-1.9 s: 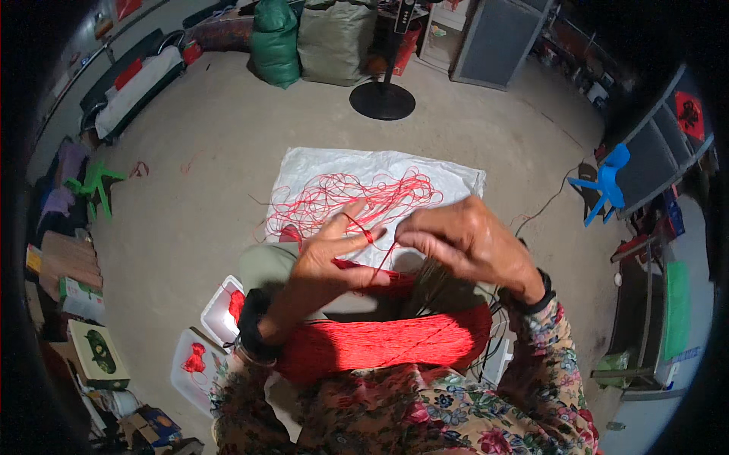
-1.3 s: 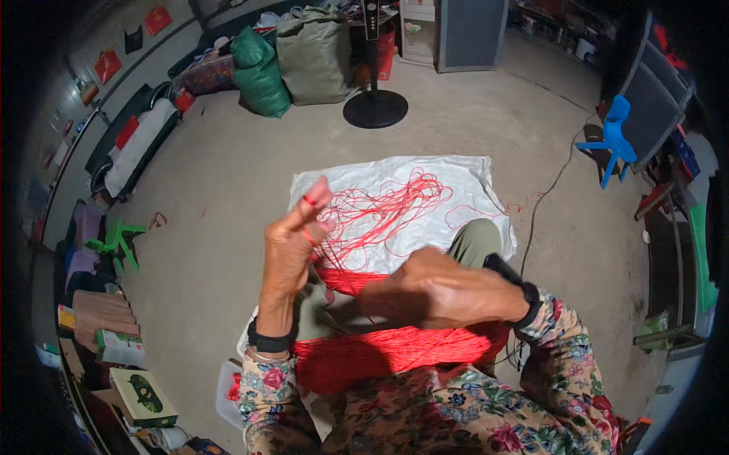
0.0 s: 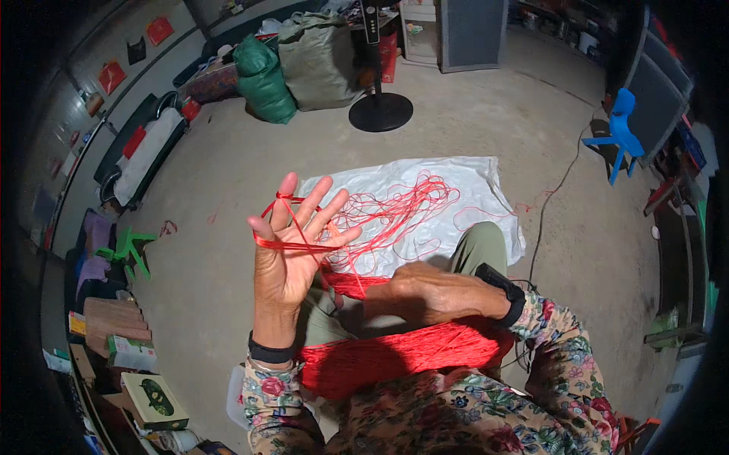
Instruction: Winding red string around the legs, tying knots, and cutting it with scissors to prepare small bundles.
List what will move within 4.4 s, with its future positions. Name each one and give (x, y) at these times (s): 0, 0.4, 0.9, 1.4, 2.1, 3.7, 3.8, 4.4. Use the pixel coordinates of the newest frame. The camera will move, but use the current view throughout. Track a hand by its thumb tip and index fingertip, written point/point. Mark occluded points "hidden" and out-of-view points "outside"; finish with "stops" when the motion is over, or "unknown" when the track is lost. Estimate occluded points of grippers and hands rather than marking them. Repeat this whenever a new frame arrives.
red string wound into a small bundle: (292, 241) (355, 269) (305, 239) (264, 253) (325, 262) (321, 245) (334, 257) (342, 267)
left hand: (244, 224)/(295, 171) (367, 277)/(365, 241) (325, 233)/(322, 201) (277, 256)/(293, 198) (347, 276)/(344, 244) (333, 246)/(337, 220) (343, 257)/(345, 233) (345, 268)/(348, 259)
right hand: (389, 322)/(368, 305) (398, 299)/(385, 290) (401, 336)/(393, 322) (383, 312)/(381, 307) (383, 338)/(365, 328) (380, 320)/(378, 311) (376, 310)/(377, 301) (377, 307)/(361, 297)

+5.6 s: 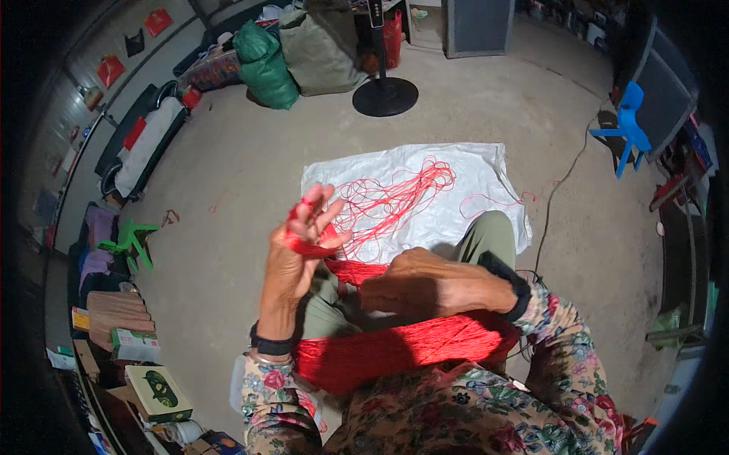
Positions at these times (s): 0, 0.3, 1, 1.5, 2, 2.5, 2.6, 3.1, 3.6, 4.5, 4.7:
red string wound into a small bundle: (304, 239) (347, 298) (294, 280) (334, 301) (353, 306) (364, 303) (352, 307) (370, 298) (369, 299) (300, 248) (365, 304)
left hand: (303, 220)/(321, 193) (358, 287)/(384, 251) (327, 273)/(347, 232) (360, 315)/(371, 260) (368, 326)/(379, 274) (376, 311)/(377, 276) (367, 315)/(379, 277) (380, 307)/(385, 278) (376, 314)/(381, 274) (331, 245)/(331, 206) (376, 316)/(382, 280)
right hand: (379, 308)/(382, 298) (364, 232)/(368, 236) (371, 264)/(376, 270) (374, 252)/(377, 256) (377, 266)/(379, 266) (376, 269)/(370, 267) (377, 250)/(372, 254) (376, 266)/(377, 263) (380, 273)/(377, 267) (384, 313)/(375, 309) (378, 273)/(372, 269)

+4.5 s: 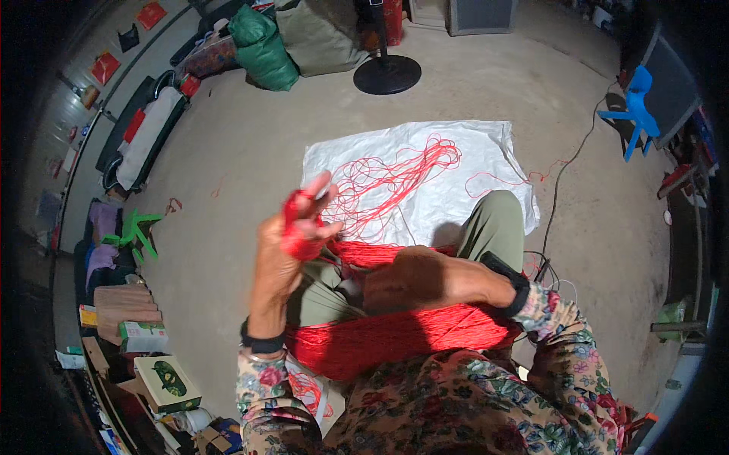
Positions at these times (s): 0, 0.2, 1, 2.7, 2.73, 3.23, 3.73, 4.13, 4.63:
red string wound into a small bundle: (298, 230) (367, 288) (277, 270) (265, 241) (286, 234) (268, 238) (272, 258) (360, 285) (348, 259)
left hand: (330, 226)/(331, 185) (379, 300)/(386, 262) (311, 276)/(342, 224) (290, 228)/(307, 187) (300, 217)/(308, 181) (261, 223)/(298, 173) (281, 247)/(311, 190) (373, 297)/(375, 281) (366, 269)/(368, 243)
right hand: (387, 298)/(378, 293) (379, 256)/(373, 251) (377, 260)/(375, 263) (372, 278)/(381, 272) (370, 296)/(379, 283) (368, 295)/(365, 287) (370, 271)/(374, 275) (359, 241)/(365, 236) (375, 280)/(374, 275)

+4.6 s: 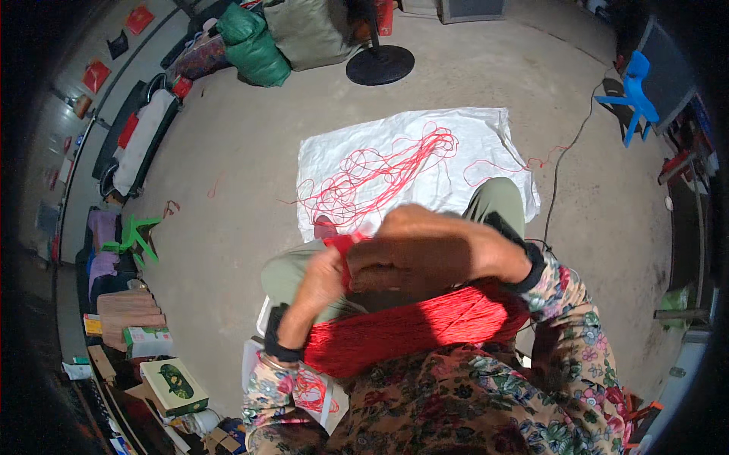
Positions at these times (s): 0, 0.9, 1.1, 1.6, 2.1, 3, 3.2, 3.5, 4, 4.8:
red string wound into a small bundle: (343, 256) (300, 294) (293, 235) (266, 244) (267, 246) (371, 306) (280, 242) (384, 293) (395, 288) (398, 277)
left hand: (363, 265)/(363, 238) (335, 292)/(374, 245) (309, 237)/(312, 191) (292, 241)/(300, 200) (291, 251)/(303, 198) (397, 328)/(406, 301) (285, 258)/(290, 179) (393, 320)/(403, 293) (420, 297)/(422, 277) (399, 315)/(411, 301)
right hand: (370, 279)/(369, 272) (376, 243)/(378, 250) (377, 299)/(384, 286) (369, 299)/(359, 285) (383, 303)/(376, 293) (374, 236)/(374, 240) (383, 297)/(387, 294) (379, 233)/(389, 234) (390, 266)/(398, 255) (377, 228)/(389, 213)

